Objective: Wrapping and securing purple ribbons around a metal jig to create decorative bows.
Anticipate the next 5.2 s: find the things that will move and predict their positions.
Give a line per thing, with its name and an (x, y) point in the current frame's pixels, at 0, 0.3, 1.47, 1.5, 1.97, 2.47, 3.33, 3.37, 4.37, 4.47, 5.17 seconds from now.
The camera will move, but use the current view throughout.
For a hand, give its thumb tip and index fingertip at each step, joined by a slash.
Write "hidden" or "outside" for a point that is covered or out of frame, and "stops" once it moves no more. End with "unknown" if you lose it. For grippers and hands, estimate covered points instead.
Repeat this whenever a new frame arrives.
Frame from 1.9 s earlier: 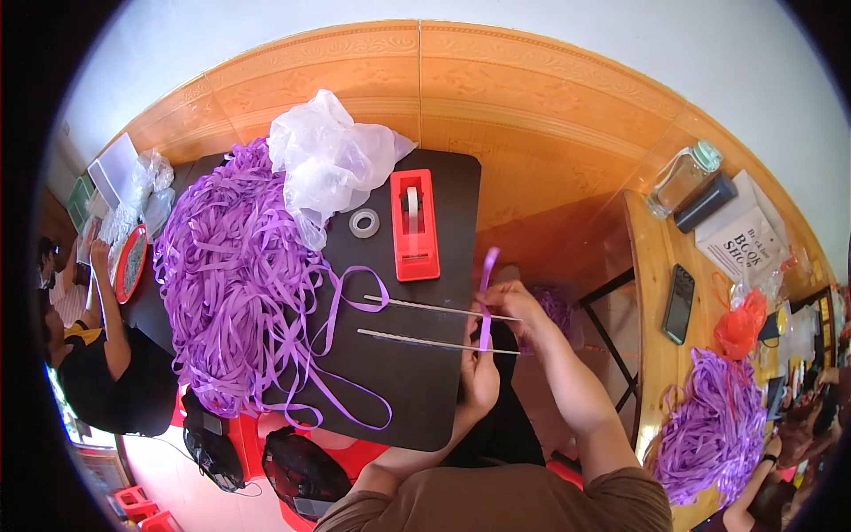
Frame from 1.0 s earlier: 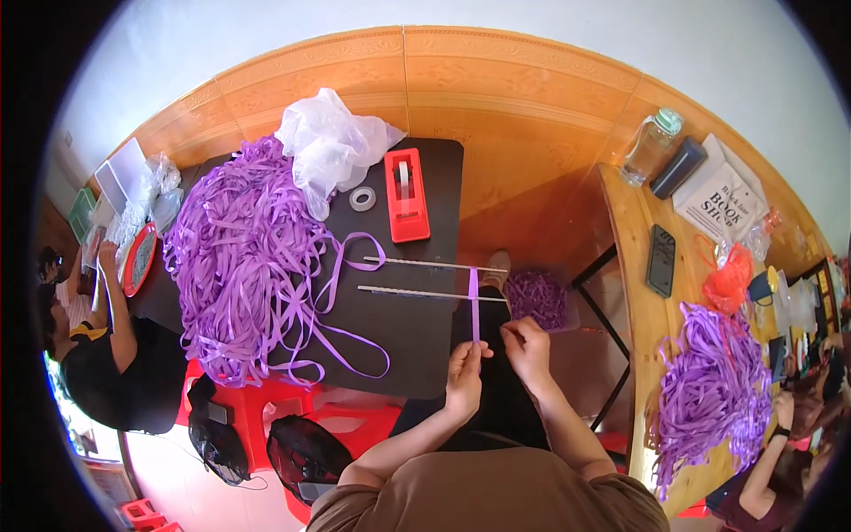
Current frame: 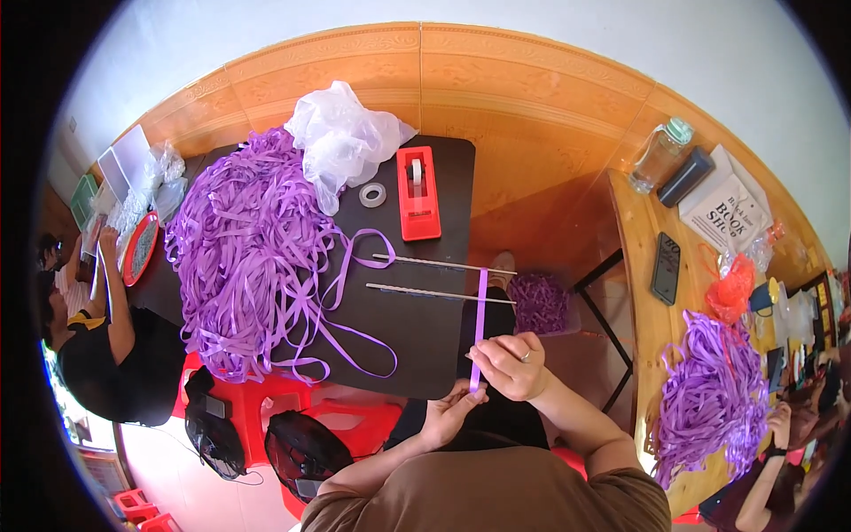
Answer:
purple ribbon strip: (480, 319) (486, 285) (480, 291) (479, 292) (480, 287) (481, 289) (482, 287) (483, 287) hidden hidden (485, 288)
left hand: (476, 392)/(482, 389) (483, 368)/(485, 351) (486, 296)/(491, 288) (485, 296)/(490, 288) (484, 301)/(486, 291) (501, 315)/(484, 297) (454, 283)/(492, 301) (454, 284)/(493, 301) (463, 294)/(494, 292) (465, 297)/(494, 292) (458, 292)/(499, 302)
right hand: (481, 361)/(478, 354) (495, 278)/(493, 269) (489, 305)/(484, 304) (489, 305)/(484, 303) (484, 313)/(478, 309) (482, 314)/(474, 318) (532, 288)/(525, 287) (526, 279)/(519, 278) (426, 226)/(428, 234) (428, 232)/(431, 238) (484, 249)/(490, 252)

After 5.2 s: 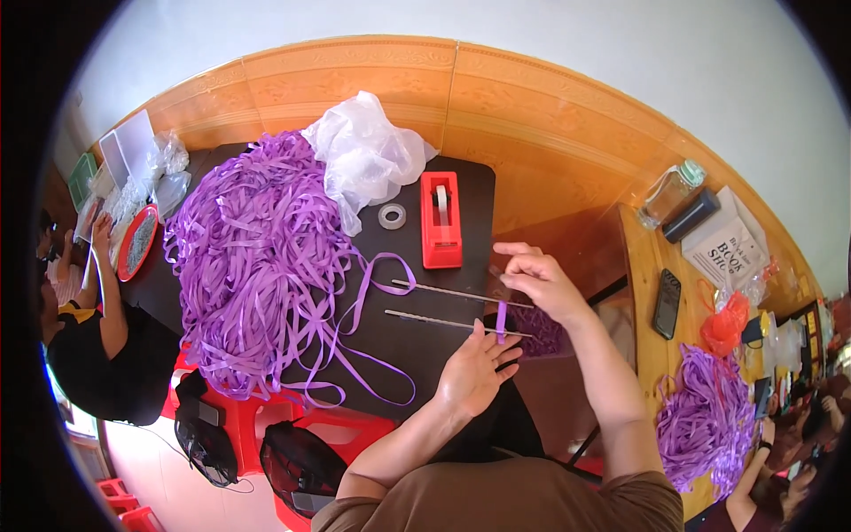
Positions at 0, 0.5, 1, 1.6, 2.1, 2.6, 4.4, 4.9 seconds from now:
right hand: (504, 282)/(509, 286) (507, 323)/(510, 323) (499, 324)/(506, 325) (494, 320)/(506, 315) (500, 324)/(512, 321) (519, 332)/(511, 321) (493, 322)/(485, 320) (489, 321)/(483, 318)

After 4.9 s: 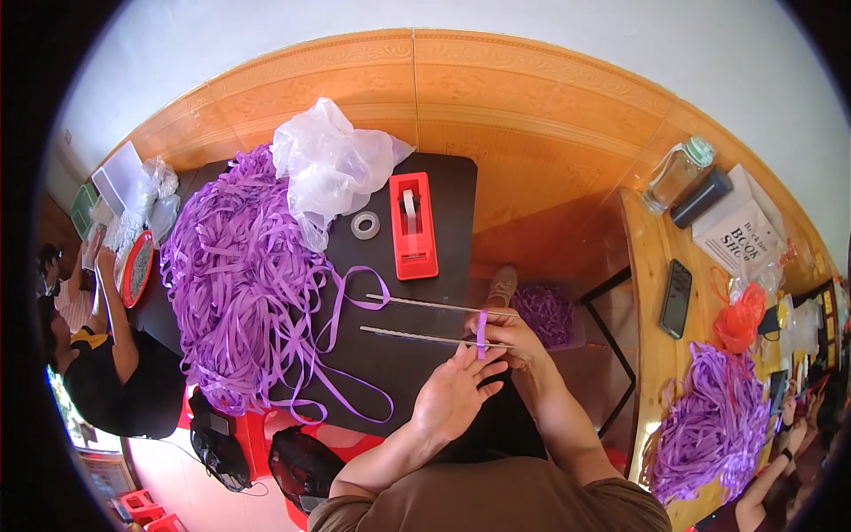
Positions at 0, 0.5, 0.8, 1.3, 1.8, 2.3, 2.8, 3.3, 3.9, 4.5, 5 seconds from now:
left hand: (455, 348)/(493, 347) (456, 347)/(494, 345) (457, 346)/(495, 344) (458, 347)/(492, 345) (453, 346)/(493, 343) (454, 347)/(493, 344) (452, 344)/(490, 345) (450, 342)/(493, 343) (450, 343)/(491, 347) (452, 343)/(492, 348) (472, 356)/(492, 350)
right hand: (476, 328)/(470, 324) (502, 331)/(496, 297) (489, 324)/(495, 287) (484, 323)/(482, 289) (516, 305)/(472, 287) (502, 315)/(474, 285) (479, 340)/(489, 304) (491, 327)/(496, 305) (496, 325)/(499, 311) (480, 325)/(499, 295) (484, 322)/(501, 303)

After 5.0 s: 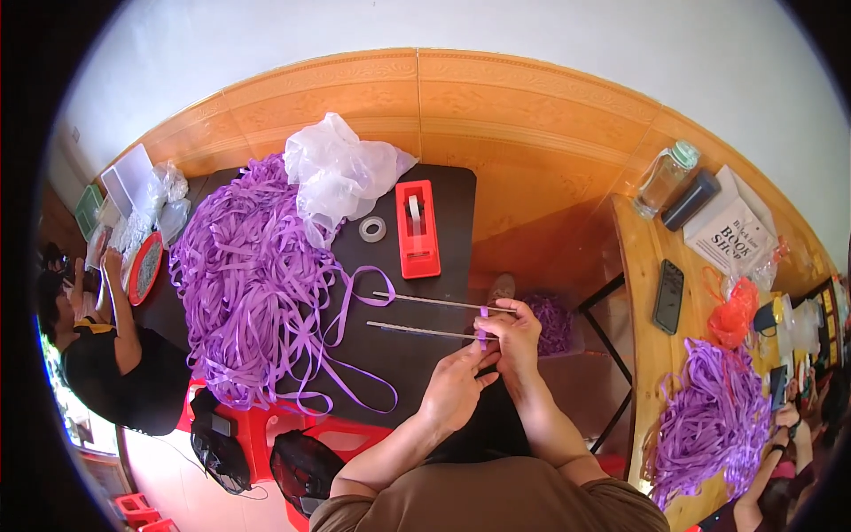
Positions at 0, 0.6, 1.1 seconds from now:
purple ribbon strip: (483, 329) (483, 330) (530, 333)
left hand: (471, 349)/(490, 344) (484, 358)/(496, 349) (493, 365)/(501, 348)
right hand: (483, 320)/(498, 302) (480, 313)/(482, 304) (533, 314)/(532, 307)

